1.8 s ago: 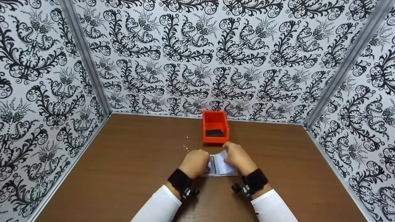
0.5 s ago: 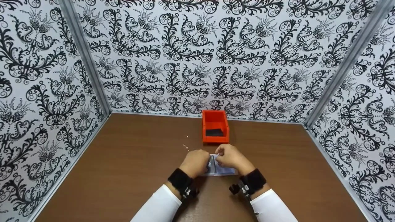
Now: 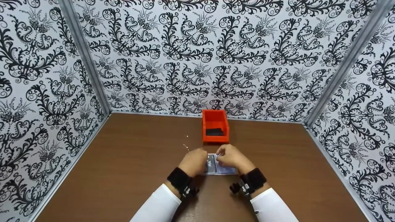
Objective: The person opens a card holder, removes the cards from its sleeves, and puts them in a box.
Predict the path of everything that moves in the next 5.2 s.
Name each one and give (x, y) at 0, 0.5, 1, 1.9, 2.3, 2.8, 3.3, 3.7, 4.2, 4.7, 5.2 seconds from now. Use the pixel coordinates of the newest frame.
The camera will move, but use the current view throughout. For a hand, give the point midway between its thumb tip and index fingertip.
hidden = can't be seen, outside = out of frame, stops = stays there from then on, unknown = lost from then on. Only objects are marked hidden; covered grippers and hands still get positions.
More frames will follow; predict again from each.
black VIP card: (210, 164) (210, 164) (213, 162) (214, 161) (214, 161) (220, 154) (218, 144) (214, 132) stops
right hand: (219, 160) (220, 159) (219, 159) (219, 158) (218, 161) (226, 156) (222, 144) (219, 136) (218, 137) (217, 139) (216, 140)

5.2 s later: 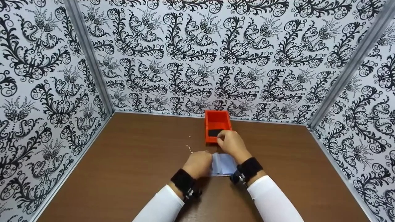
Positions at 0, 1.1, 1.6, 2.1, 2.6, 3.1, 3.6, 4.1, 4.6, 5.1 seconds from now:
right hand: (219, 141) (226, 158) (226, 159) (226, 158) (220, 165) (220, 166) (224, 157) (232, 156) (234, 160) (234, 162)

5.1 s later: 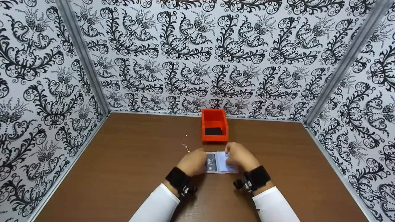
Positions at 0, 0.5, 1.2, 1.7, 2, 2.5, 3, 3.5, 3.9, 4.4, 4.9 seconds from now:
black VIP card: (210, 162) (210, 162) (213, 161) (213, 161) (214, 160) (215, 160) (218, 157) (221, 154) (220, 146) (217, 134) (215, 128)
right hand: (231, 160) (219, 159) (219, 159) (219, 161) (220, 160) (219, 161) (223, 159) (224, 154) (222, 147) (221, 136) (219, 131)

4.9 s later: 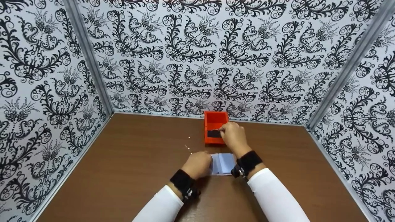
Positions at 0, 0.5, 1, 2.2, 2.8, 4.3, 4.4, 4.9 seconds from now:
right hand: (221, 133) (219, 137) (217, 141) (225, 162) (226, 163) (219, 166) (219, 166) (225, 157)

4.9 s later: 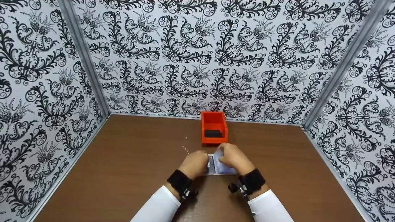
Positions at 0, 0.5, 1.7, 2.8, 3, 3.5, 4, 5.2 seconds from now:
black VIP card: (210, 165) (210, 165) (210, 165) (214, 162) (214, 161) (215, 160) (221, 154) (210, 133)
right hand: (222, 157) (228, 157) (218, 162) (218, 160) (219, 159) (217, 162) (224, 155) (217, 136)

